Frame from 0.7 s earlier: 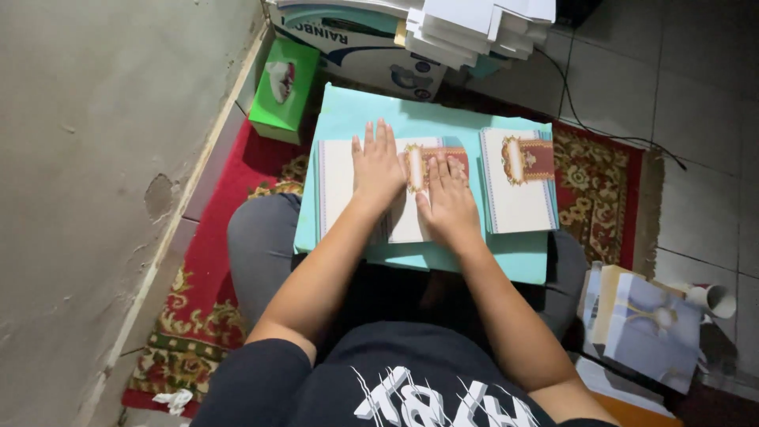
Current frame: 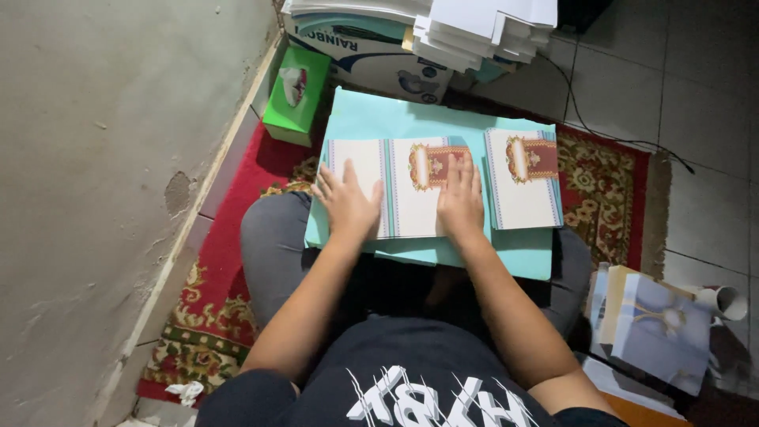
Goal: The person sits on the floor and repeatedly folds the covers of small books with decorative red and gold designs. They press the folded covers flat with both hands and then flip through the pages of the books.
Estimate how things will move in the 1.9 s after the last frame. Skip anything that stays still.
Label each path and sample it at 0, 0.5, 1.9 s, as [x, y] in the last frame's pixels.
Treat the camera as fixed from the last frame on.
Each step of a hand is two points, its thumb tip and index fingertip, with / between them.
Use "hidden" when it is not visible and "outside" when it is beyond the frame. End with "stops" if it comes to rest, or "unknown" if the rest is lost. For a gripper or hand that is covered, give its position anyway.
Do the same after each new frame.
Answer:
left hand: [383, 185]/[347, 161] [399, 191]/[375, 160] [414, 192]/[403, 160]
right hand: [445, 185]/[450, 156] [417, 170]/[439, 141] [424, 195]/[444, 161]

